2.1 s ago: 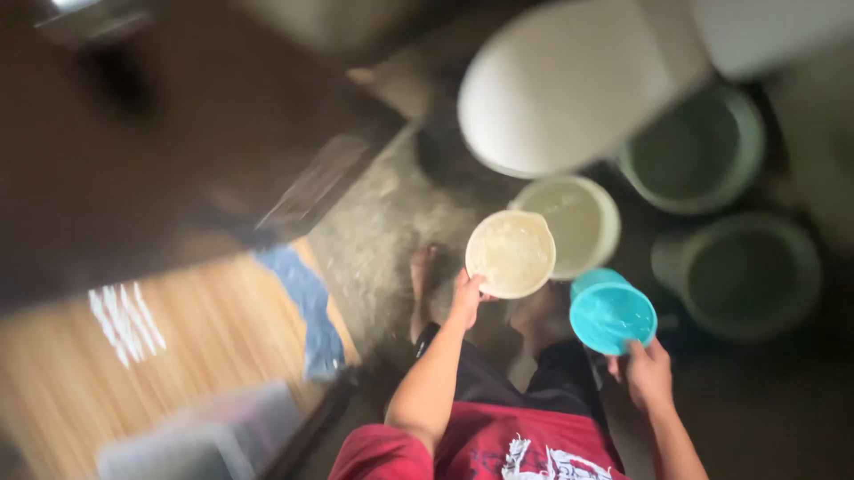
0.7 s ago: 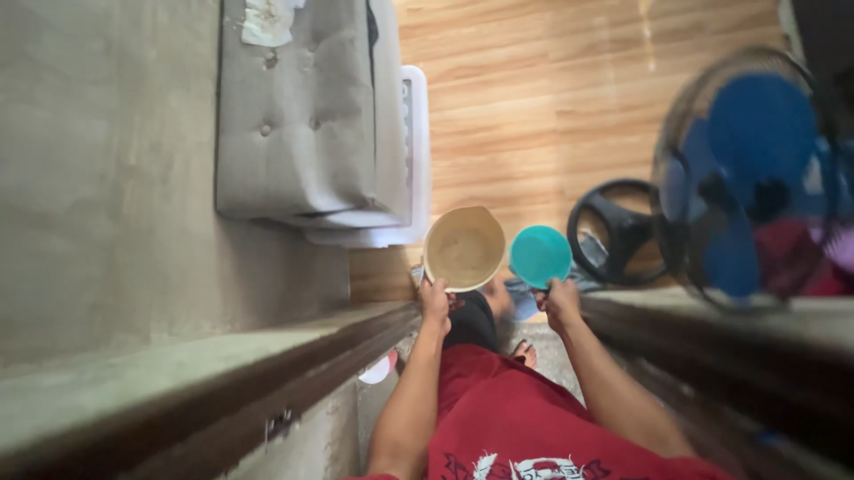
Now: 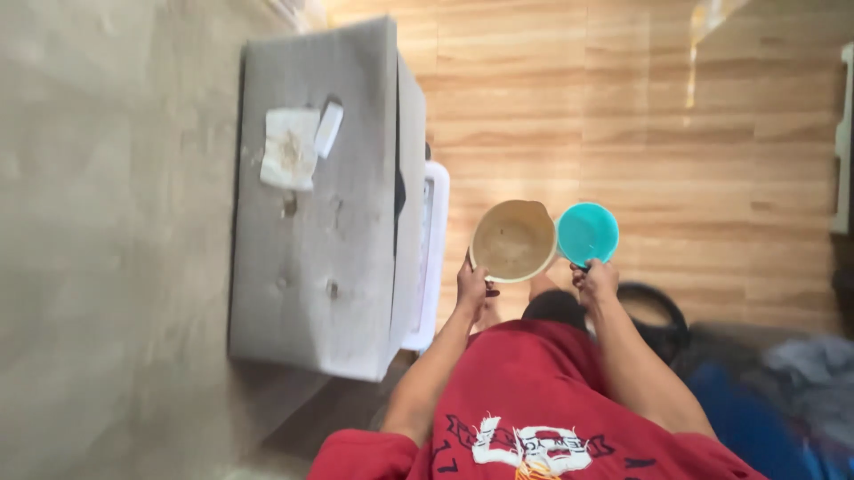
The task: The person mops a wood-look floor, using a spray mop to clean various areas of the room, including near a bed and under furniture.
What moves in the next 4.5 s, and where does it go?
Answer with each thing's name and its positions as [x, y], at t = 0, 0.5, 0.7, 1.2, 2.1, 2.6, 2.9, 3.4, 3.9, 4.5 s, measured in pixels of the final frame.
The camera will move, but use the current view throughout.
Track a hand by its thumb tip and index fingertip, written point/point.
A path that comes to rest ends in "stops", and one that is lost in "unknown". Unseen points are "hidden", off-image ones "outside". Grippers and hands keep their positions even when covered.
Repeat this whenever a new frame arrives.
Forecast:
beige plastic dipper: [514, 241] [506, 86] [489, 38] outside outside outside outside outside outside outside
turquoise plastic dipper: [587, 235] [581, 74] [566, 36] outside outside outside outside outside outside outside
left hand: [486, 270]/[480, 246] [488, 121]/[478, 105] [475, 72]/[465, 61] outside outside outside outside outside outside outside
right hand: [587, 259]/[583, 253] [599, 93]/[587, 96] [587, 52]/[576, 54] outside outside outside outside outside outside outside

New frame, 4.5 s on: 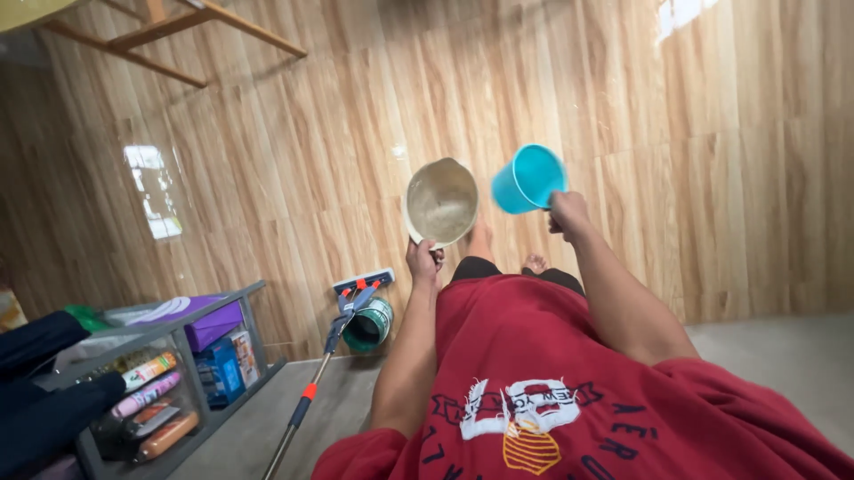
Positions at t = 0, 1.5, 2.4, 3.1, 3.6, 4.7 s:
beige plastic dipper: [442, 203] [307, 86] [227, 158] [138, 166] [56, 168] outside
turquoise plastic dipper: [528, 180] [411, 24] [255, 76] [155, 90] [67, 98] outside
left hand: [431, 243]/[429, 232] [321, 114]/[309, 114] [240, 175]/[236, 192] [144, 177]/[154, 200] [62, 182]/[66, 203] outside
right hand: [556, 199]/[547, 210] [433, 14]/[439, 29] [263, 55]/[278, 62] [153, 68]/[170, 69] [61, 80]/[78, 86] outside

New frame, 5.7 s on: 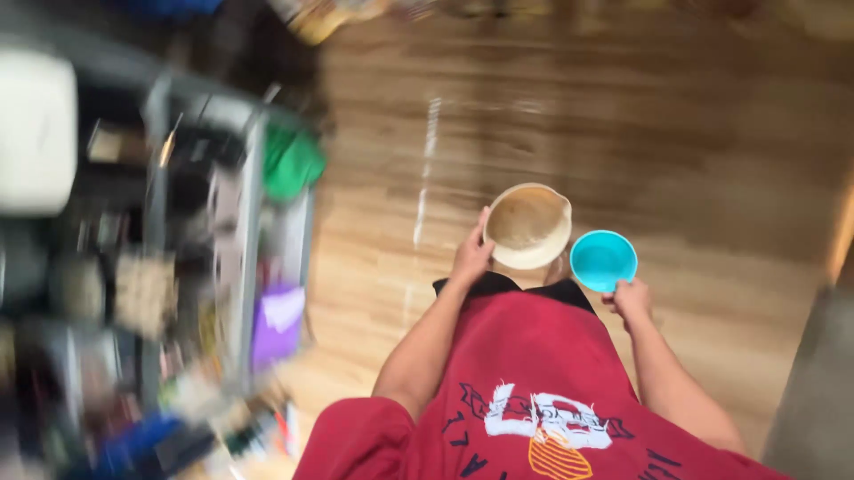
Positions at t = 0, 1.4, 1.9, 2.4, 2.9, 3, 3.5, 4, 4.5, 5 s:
beige plastic dipper: [527, 225] outside outside outside outside outside outside outside outside outside
turquoise plastic dipper: [603, 260] [387, 402] outside outside outside outside outside outside outside outside
left hand: [491, 244]/[484, 213] outside outside outside outside outside outside outside outside outside
right hand: [620, 277]/[610, 276] [361, 423]/[363, 412] outside outside outside outside outside outside outside outside

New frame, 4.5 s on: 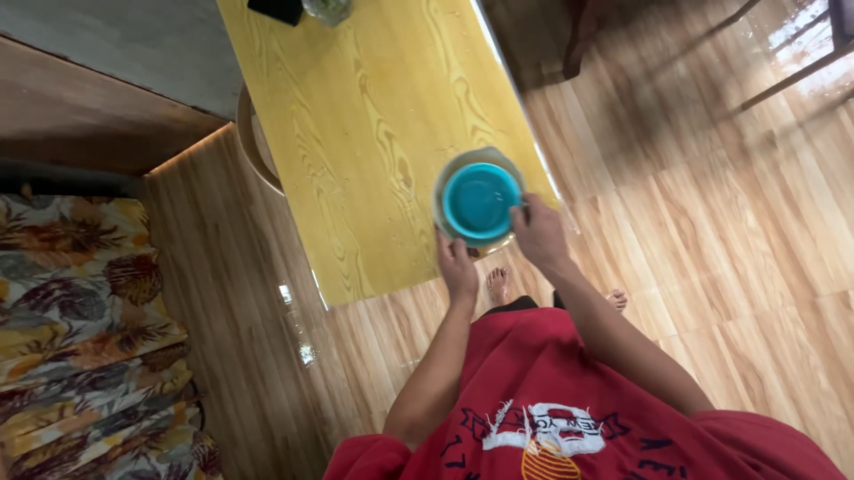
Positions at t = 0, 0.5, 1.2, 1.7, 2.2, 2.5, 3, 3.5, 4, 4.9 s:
beige plastic dipper: [478, 197] [423, 176] hidden hidden hidden hidden hidden hidden hidden hidden
turquoise plastic dipper: [482, 201] [422, 175] hidden hidden hidden hidden hidden hidden hidden hidden
left hand: [459, 237]/[440, 215] [443, 248]/[451, 250] outside outside outside outside outside outside outside outside
right hand: [512, 206]/[517, 198] [584, 302]/[580, 298] outside outside outside outside outside outside outside outside

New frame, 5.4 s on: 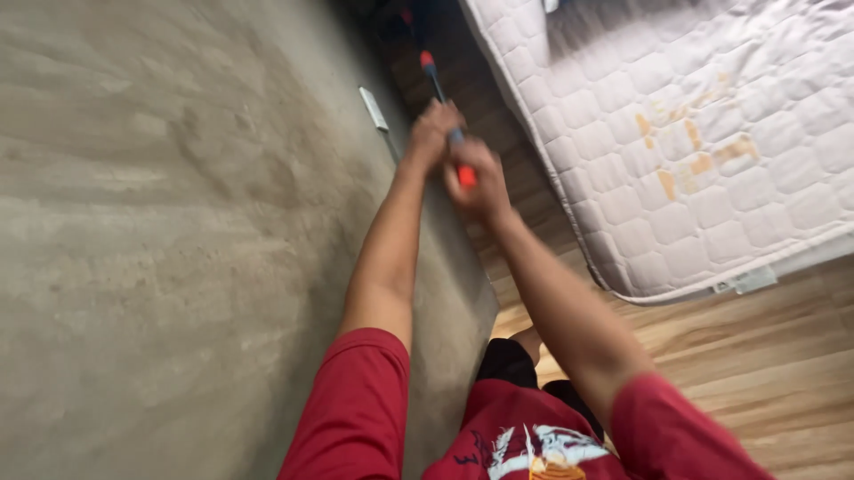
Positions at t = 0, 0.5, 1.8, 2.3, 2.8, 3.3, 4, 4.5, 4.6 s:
mop with orange and grey handle: [439, 93] [598, 387] [565, 373] outside outside outside outside outside outside
left hand: [451, 127]/[460, 119] [594, 369]/[578, 359] [526, 340]/[532, 334] outside outside outside outside outside outside
right hand: [447, 161]/[452, 156] outside outside outside outside outside outside outside outside

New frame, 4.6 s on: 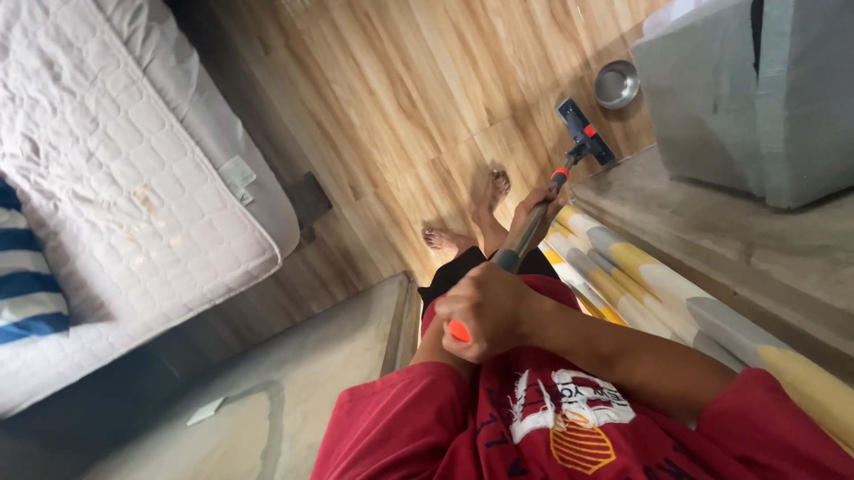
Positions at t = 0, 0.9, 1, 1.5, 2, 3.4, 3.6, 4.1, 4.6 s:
mop with orange and grey handle: [534, 220] [573, 195] [573, 196] [580, 200] [583, 229] [692, 188] [685, 177] [698, 140] [602, 131]
small metal bowl: [615, 84] [615, 84] [615, 84] [615, 84] [615, 84] [615, 84] [615, 84] [615, 84] outside
left hand: [563, 200]/[556, 198] [586, 196]/[577, 196] [587, 194]/[579, 195] [599, 191]/[595, 184] [584, 216]/[562, 217] [667, 204]/[671, 193] [682, 200]/[668, 190] [678, 153]/[666, 152] [613, 142]/[605, 132]
right hand: [449, 326]/[465, 321] [487, 312]/[509, 307] [488, 306]/[510, 301] [508, 300]/[531, 298] [668, 371]/[683, 377] [766, 288]/[794, 309] [675, 286]/[714, 290] [747, 124]/[767, 141] [512, 190]/[526, 183]

